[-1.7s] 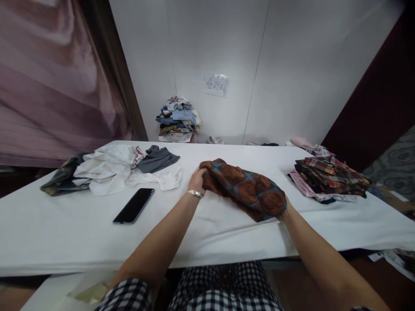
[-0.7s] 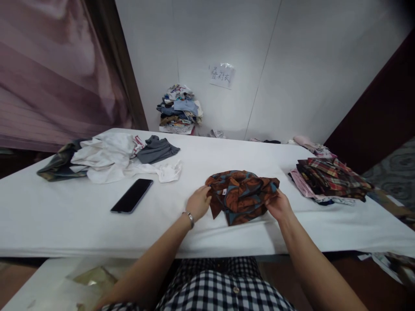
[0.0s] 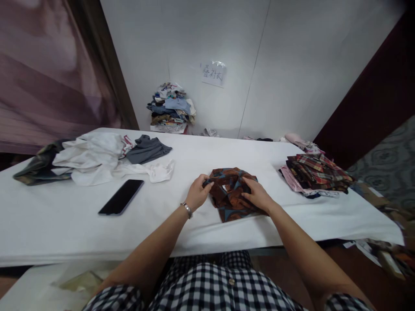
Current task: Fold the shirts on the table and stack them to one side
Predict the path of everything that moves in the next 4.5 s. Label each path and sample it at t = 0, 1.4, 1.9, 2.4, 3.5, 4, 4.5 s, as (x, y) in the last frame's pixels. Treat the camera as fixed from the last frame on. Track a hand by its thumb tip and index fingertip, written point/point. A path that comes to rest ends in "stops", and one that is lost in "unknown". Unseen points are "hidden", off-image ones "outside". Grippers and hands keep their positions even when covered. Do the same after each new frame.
brown and blue patterned shirt: (235, 194) (195, 118) (184, 129) (228, 188) (232, 182) stops
right hand: (243, 193)/(239, 181) (262, 131)/(257, 124) (259, 112)/(255, 111) (275, 171)/(278, 169) (285, 190)/(287, 182) (287, 190)/(288, 186) (312, 180)/(312, 179)

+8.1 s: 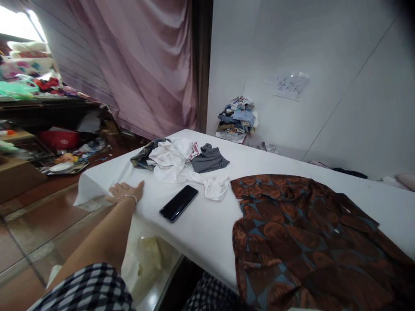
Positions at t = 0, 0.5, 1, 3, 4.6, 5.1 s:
brown and blue patterned shirt: (305, 242) (305, 242) (288, 236) (284, 212) (288, 226) (292, 207)
left hand: (143, 180)/(121, 185) (140, 181)/(122, 184) (239, 191)/(234, 179) (243, 163)/(239, 161) (253, 276)/(260, 277) (242, 199)/(239, 201)

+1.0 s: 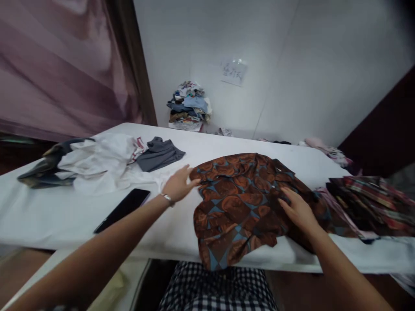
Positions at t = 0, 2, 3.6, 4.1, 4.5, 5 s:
brown and blue patterned shirt: (245, 203) (241, 185) (241, 195) (244, 179) (234, 175) (231, 178)
left hand: (196, 179)/(191, 168) (198, 151)/(195, 149) (213, 246)/(220, 244) (198, 184)/(198, 187) (201, 170)/(197, 170) (201, 188)/(198, 181)
right hand: (283, 200)/(282, 190) (305, 191)/(303, 188) unknown

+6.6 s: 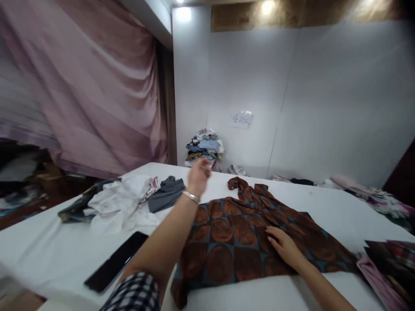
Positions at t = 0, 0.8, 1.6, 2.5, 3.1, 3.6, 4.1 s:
brown and blue patterned shirt: (246, 238) (241, 230) (244, 233) (242, 231) (236, 228) (238, 234) (238, 237)
left hand: (222, 166)/(226, 172) (252, 250)/(256, 236) (260, 224)/(261, 214) (219, 204)/(212, 204) (212, 197)/(208, 180) (199, 248)/(198, 234) (200, 247)/(197, 238)
right hand: (269, 236)/(264, 231) (280, 200)/(278, 202) (279, 266)/(269, 254) (327, 245)/(315, 235) (329, 243)/(319, 235) (333, 252)/(321, 243) (281, 241)/(274, 228)

